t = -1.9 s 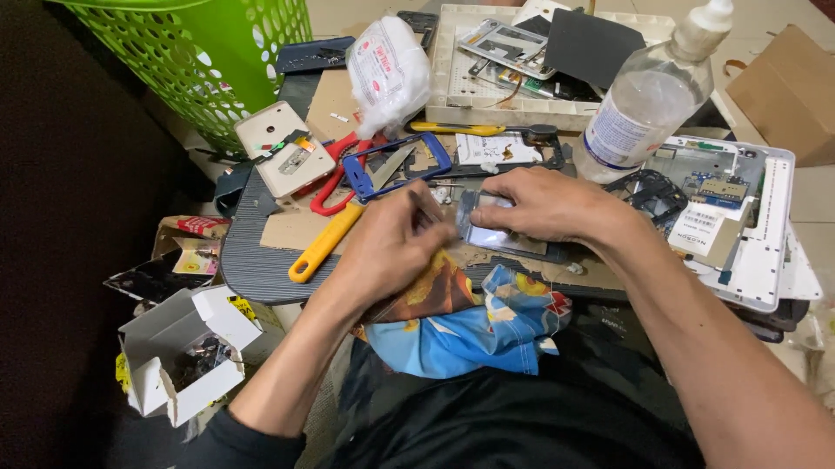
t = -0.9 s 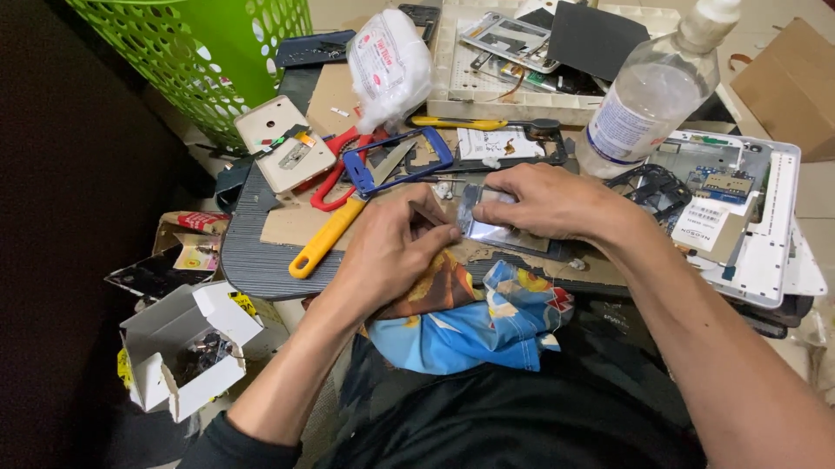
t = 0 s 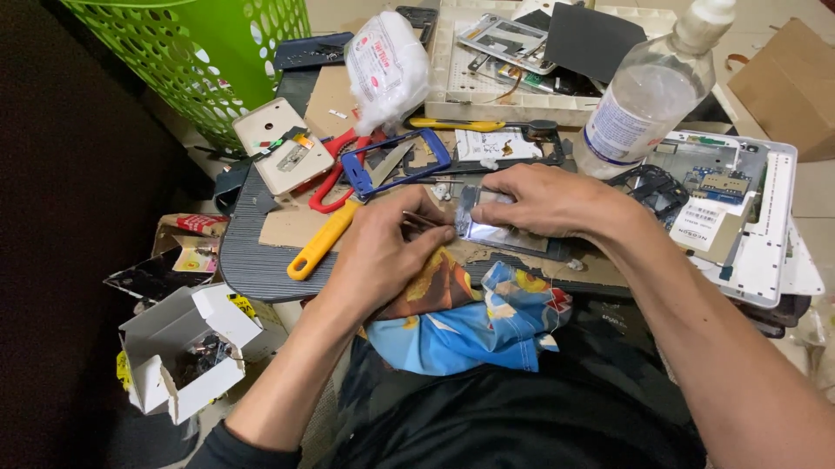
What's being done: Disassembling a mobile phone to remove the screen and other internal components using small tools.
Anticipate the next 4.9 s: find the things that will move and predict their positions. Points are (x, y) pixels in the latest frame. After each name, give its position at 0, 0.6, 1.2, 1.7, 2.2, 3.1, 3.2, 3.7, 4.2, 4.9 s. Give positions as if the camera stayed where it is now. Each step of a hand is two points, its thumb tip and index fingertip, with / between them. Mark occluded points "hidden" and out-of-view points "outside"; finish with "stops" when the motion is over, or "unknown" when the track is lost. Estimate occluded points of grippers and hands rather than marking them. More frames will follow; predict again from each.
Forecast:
thin metal tweezers: (423, 219) (423, 206) (422, 214) (424, 216) (424, 216) (406, 195) (408, 195) (409, 198) (402, 195) (404, 205)
left hand: (446, 237)/(441, 228) (447, 233)/(437, 225) (446, 232)/(440, 221) (449, 237)/(440, 228) (449, 235)/(439, 226) (438, 208)/(427, 198) (437, 210)/(425, 197) (442, 209)/(430, 195) (433, 198)/(420, 191) (437, 208)/(425, 204)
right hand: (481, 215)/(503, 225) (476, 218)/(498, 230) (479, 214)/(502, 227) (475, 215)/(504, 226) (476, 217)/(503, 227) (468, 202)/(454, 195) (472, 201)/(452, 202) (465, 205)/(454, 217) (465, 195)/(460, 198) (529, 133)/(522, 148)

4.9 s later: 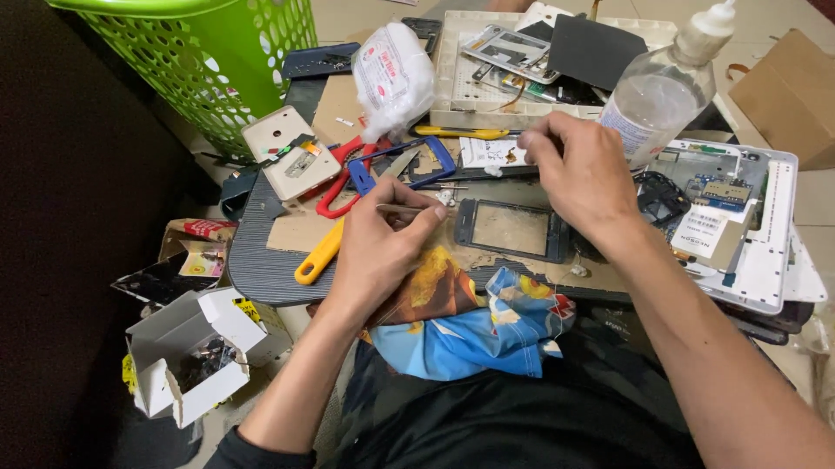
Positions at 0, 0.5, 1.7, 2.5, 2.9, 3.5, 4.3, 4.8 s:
thin metal tweezers: (410, 211) (420, 221) (427, 214) (425, 216) (425, 214) (423, 214) (419, 214) (414, 208)
left hand: (442, 215)/(431, 210) (454, 234)/(446, 224) (453, 233)/(443, 228) (449, 235)/(442, 233) (451, 233)/(443, 230) (450, 234)/(442, 231) (450, 240)/(438, 235) (447, 227)/(437, 223)
right hand: (533, 141)/(527, 156) (499, 169)/(494, 150) (479, 204)/(475, 203) (476, 205)/(473, 205) (476, 203)/(475, 205) (477, 203)/(474, 204) (477, 205)/(474, 205) (476, 198)/(473, 196)

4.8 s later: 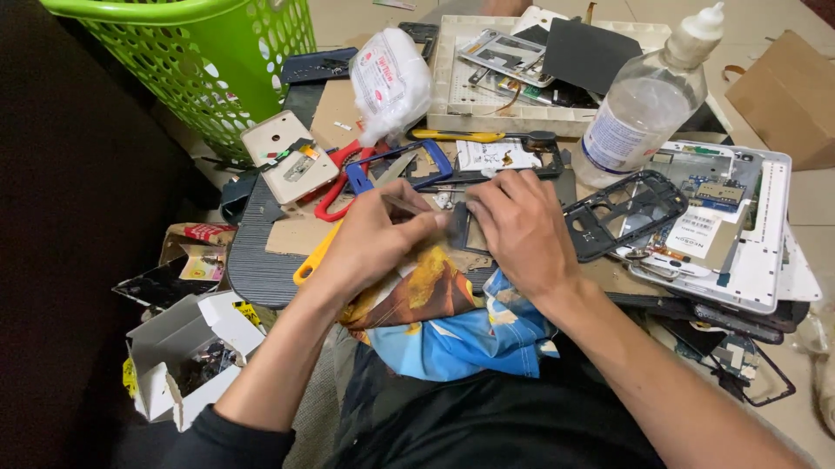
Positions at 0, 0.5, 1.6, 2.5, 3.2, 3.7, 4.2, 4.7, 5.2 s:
black-framed phone touchscreen glass: (501, 233) (500, 234) (493, 239) (492, 218) stops
thin metal tweezers: (410, 210) (413, 204) (416, 197) (416, 207) (430, 229) (433, 196) (427, 218) (427, 207) (430, 223)
left hand: (443, 228)/(434, 224) (447, 209)/(433, 208) (438, 200)/(424, 193) (439, 212)/(430, 210) (448, 238)/(439, 238) (450, 203)/(440, 200) (450, 227)/(439, 224) (440, 214)/(432, 211) (446, 224)/(436, 224)
right hand: (471, 199)/(468, 198) (461, 210)/(461, 207) (462, 230)/(469, 214) (469, 187)/(479, 190) stops

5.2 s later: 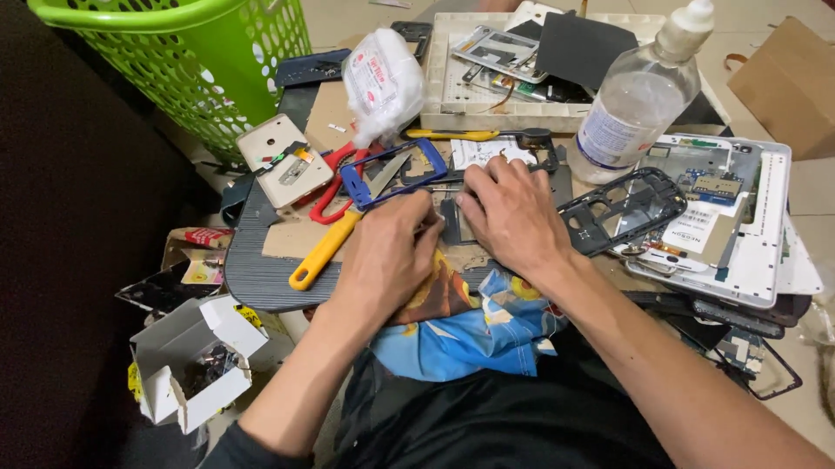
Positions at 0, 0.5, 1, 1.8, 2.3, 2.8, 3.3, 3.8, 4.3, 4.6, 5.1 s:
thin metal tweezers: (423, 227) (420, 215) (424, 218) hidden hidden (422, 217) (419, 223) (427, 245) hidden hidden hidden
left hand: (439, 227)/(429, 227) (435, 218)/(427, 218) (438, 220)/(429, 219) (443, 240)/(430, 237) (440, 231)/(429, 234) (434, 221)/(428, 218) (438, 229)/(431, 224) (450, 251)/(439, 247) (451, 235)/(437, 234) (453, 242)/(454, 249) (446, 237)/(451, 244)

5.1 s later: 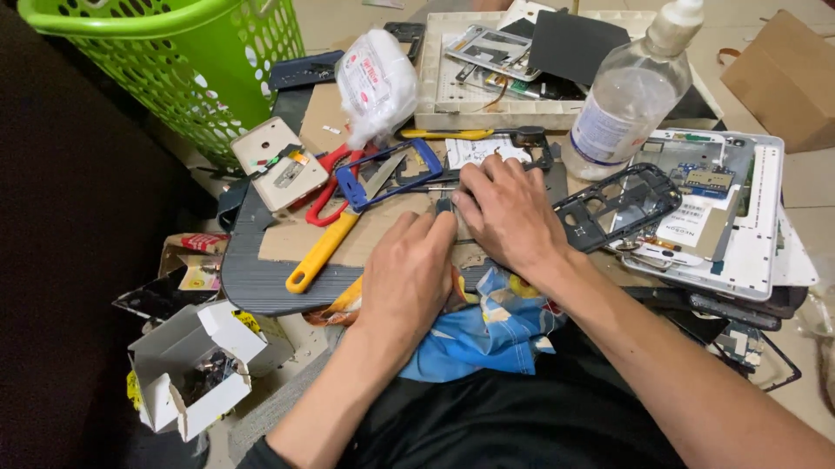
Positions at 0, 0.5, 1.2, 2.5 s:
thin metal tweezers: hidden (407, 222) (390, 218) (428, 204)
left hand: (442, 236)/(447, 243) (422, 224)/(409, 219) (407, 214)/(421, 197) (445, 220)/(449, 211)
right hand: (458, 194)/(469, 195) (484, 174)/(496, 187) (484, 184)/(500, 179) (488, 189)/(506, 181)

